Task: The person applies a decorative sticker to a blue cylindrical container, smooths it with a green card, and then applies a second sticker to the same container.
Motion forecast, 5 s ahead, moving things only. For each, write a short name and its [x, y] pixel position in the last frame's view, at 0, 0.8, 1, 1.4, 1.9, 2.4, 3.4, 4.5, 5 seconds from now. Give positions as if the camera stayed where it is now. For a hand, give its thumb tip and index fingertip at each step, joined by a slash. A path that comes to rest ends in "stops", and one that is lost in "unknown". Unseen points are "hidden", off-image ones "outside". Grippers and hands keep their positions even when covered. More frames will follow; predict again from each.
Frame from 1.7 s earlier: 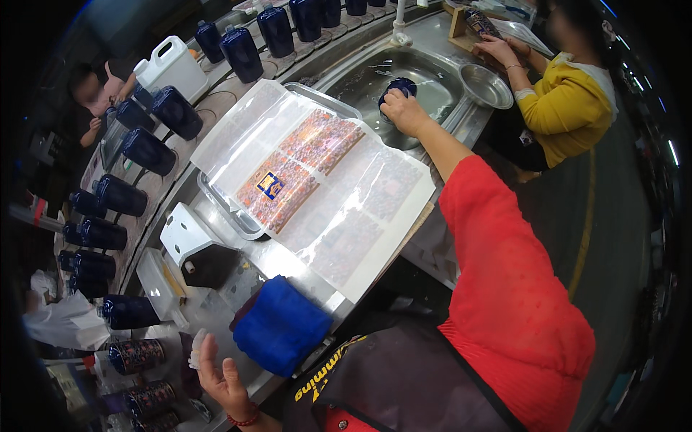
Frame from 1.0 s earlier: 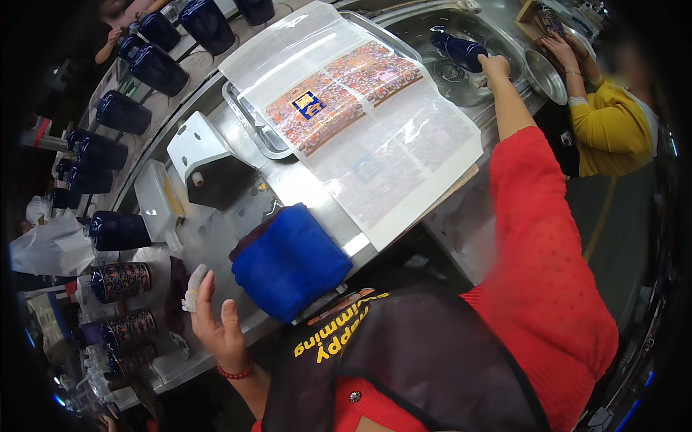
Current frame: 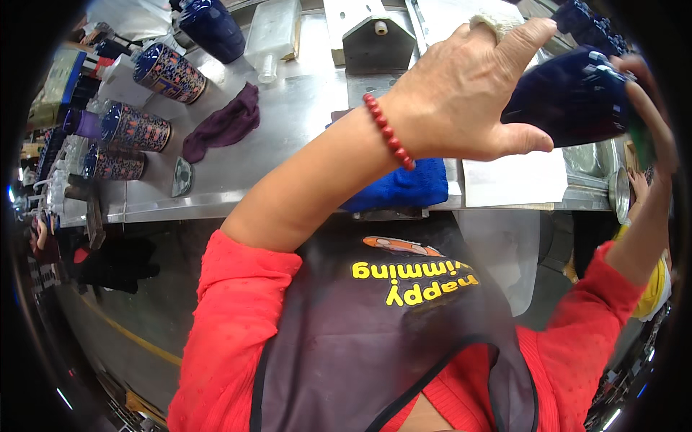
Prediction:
dark blue bottle: [568, 99] [391, 115] [386, 117] [383, 111] [390, 111] [389, 103] [385, 94] [387, 97] [388, 102]
floral sticker with blue and gold label: [480, 71] [480, 71] [480, 73] [474, 55] [477, 55] [476, 52] [507, 23] [531, 40] [527, 21]
left hand: [542, 144]/[541, 25] [387, 88]/[378, 72] [385, 87]/[376, 71] [377, 83]/[359, 61] [378, 86]/[353, 64] [401, 190]/[377, 99] [382, 163]/[347, 103] [390, 171]/[356, 107] [391, 150]/[334, 63]
right hand: [624, 79]/[613, 63] [498, 66]/[484, 54] [482, 61]/[471, 52] [473, 40]/[463, 31] [472, 40]/[476, 38] [482, 30]/[487, 32] outside [522, 4]/[537, 9] [520, 19]/[545, 19]

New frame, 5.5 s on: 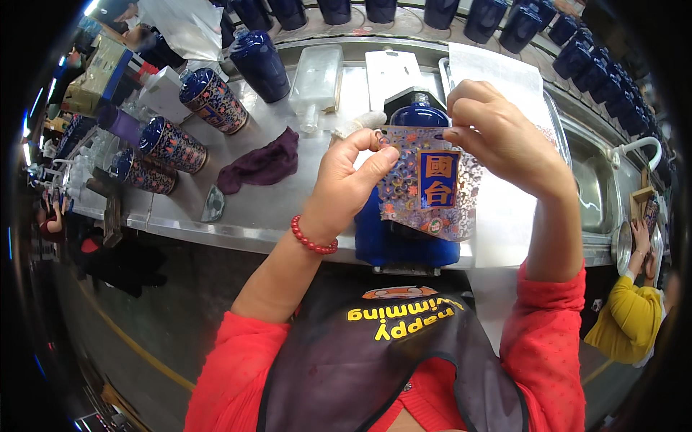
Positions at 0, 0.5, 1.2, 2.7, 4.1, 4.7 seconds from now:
floral sticker with blue and gold label: [435, 180] [438, 180] [425, 184] [425, 170] stops
left hand: [394, 149]/[393, 155] [402, 165]/[390, 157] [387, 153]/[384, 156] [392, 120]/[397, 123] [409, 222]/[405, 142] [405, 200]/[394, 127]
right hand: [449, 134]/[463, 126] [486, 159]/[499, 151] [456, 148]/[471, 150] [452, 129]/[450, 129] [439, 208]/[444, 146] [437, 199]/[449, 137]

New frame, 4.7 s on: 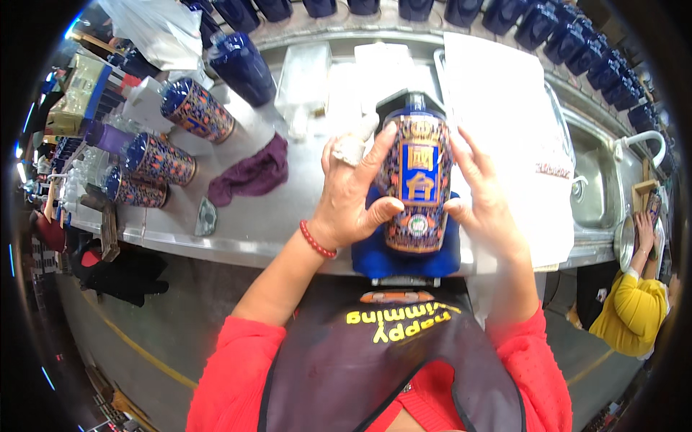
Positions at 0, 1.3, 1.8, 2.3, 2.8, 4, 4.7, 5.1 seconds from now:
left hand: [403, 213]/[389, 132] [419, 215]/[390, 126] [410, 214]/[386, 126] [403, 243]/[390, 138] [402, 244]/[392, 138] [404, 246]/[384, 159] [414, 191]/[385, 120] [424, 207]/[403, 126]
right hand: [437, 210]/[448, 141] [436, 202]/[447, 136] [442, 203]/[455, 136] [432, 243]/[449, 145] [436, 245]/[449, 143] [466, 192]/[466, 141] [467, 172]/[450, 129] [466, 172]/[454, 126]

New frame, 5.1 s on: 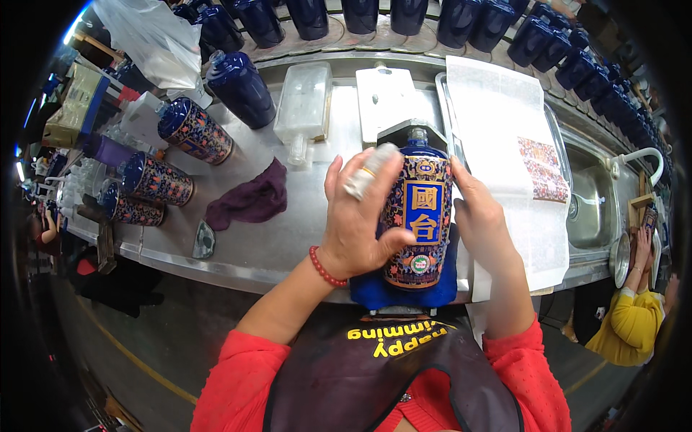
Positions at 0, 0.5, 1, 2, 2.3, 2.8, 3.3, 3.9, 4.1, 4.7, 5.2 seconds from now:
floral sticker with blue and gold label: [422, 214] [420, 215] [426, 199] [430, 212] [431, 213] [430, 186] [430, 205] [430, 211] [427, 214] [430, 209] [428, 206]
green scraper card: hidden [437, 144] [415, 312] [455, 270] [455, 269] [459, 263] [451, 276] [448, 276] [452, 269] [469, 261] [462, 277]
left hand: [423, 246]/[404, 161] [402, 184]/[401, 132] [401, 281]/[381, 213] [439, 304]/[401, 226] [441, 298]/[402, 216] [463, 305]/[440, 214] [454, 252]/[403, 163] [431, 231]/[383, 152] [420, 302]/[406, 213] [407, 305]/[409, 257] [416, 279]/[401, 220]
right hand: [465, 203]/[455, 158] [435, 162]/[432, 144] [437, 305]/[424, 293] [456, 258]/[458, 253] [456, 258]/[457, 253] [452, 263]/[456, 255] [453, 264]/[454, 259] [451, 263]/[454, 256] [453, 259]/[452, 254] [462, 259]/[466, 246] [455, 280]/[464, 270]

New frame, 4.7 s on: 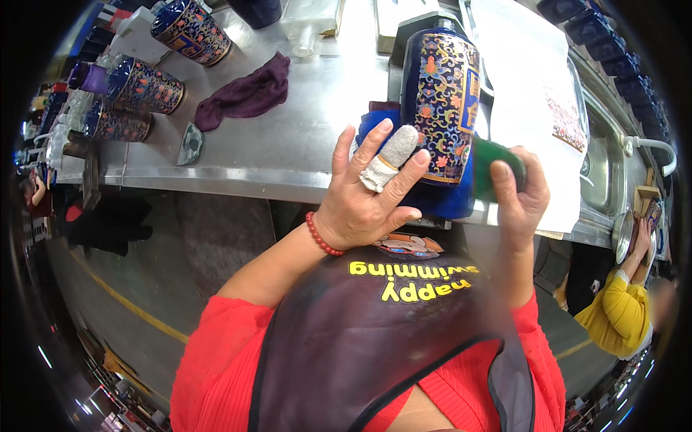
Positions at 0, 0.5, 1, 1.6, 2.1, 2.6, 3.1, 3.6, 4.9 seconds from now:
floral sticker with blue and gold label: [455, 103] [453, 99] [451, 98] [430, 99] [436, 101] [440, 111] [439, 109] [436, 107] [433, 86]
green scraper card: [494, 168] [486, 185] [452, 197] hidden hidden hidden hidden hidden hidden
left hand: [422, 212]/[427, 155] [432, 185]/[424, 106] [428, 169]/[406, 88] [426, 195]/[410, 99] [452, 115]/[437, 44] [456, 94]/[463, 56] [458, 86]/[468, 51] [457, 90]/[465, 47] [445, 200]/[464, 137]
right hand: [487, 165]/[491, 153] [476, 191]/[491, 175] [458, 219]/[455, 203] [496, 126]/[498, 81] [476, 112]/[471, 60] [474, 151]/[472, 95] [468, 171]/[469, 119] [459, 199]/[454, 155] [450, 205]/[460, 163]

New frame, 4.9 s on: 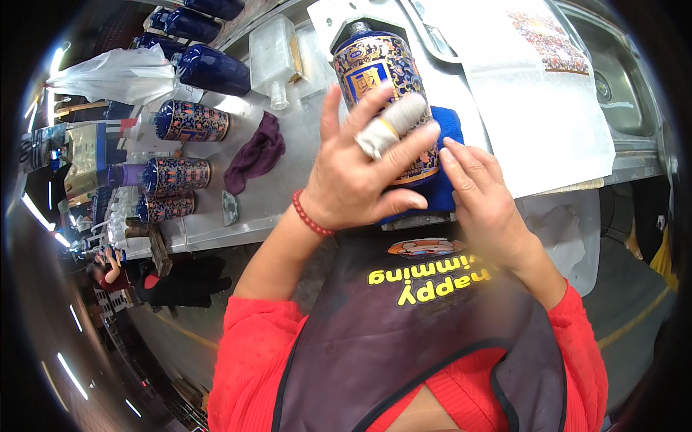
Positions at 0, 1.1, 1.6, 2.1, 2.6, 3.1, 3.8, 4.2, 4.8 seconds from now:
floral sticker with blue and gold label: [378, 92] [381, 96] [384, 96] [384, 98] [388, 98] [396, 95] [405, 89] [399, 96] [399, 102]
left hand: [428, 196]/[427, 126] [407, 185]/[417, 153] [405, 181]/[422, 162] [398, 189]/[417, 172] [406, 194]/[408, 157] [403, 188]/[384, 140] [398, 176]/[356, 112] [411, 184]/[363, 100] [402, 135]/[349, 62]
right hand: [457, 193]/[440, 151] [448, 183]/[425, 148] [453, 181]/[421, 153] [459, 184]/[423, 162] [445, 177]/[412, 146] [457, 168]/[429, 135] [448, 171]/[429, 151] [433, 181]/[436, 109] [420, 125]/[417, 58]

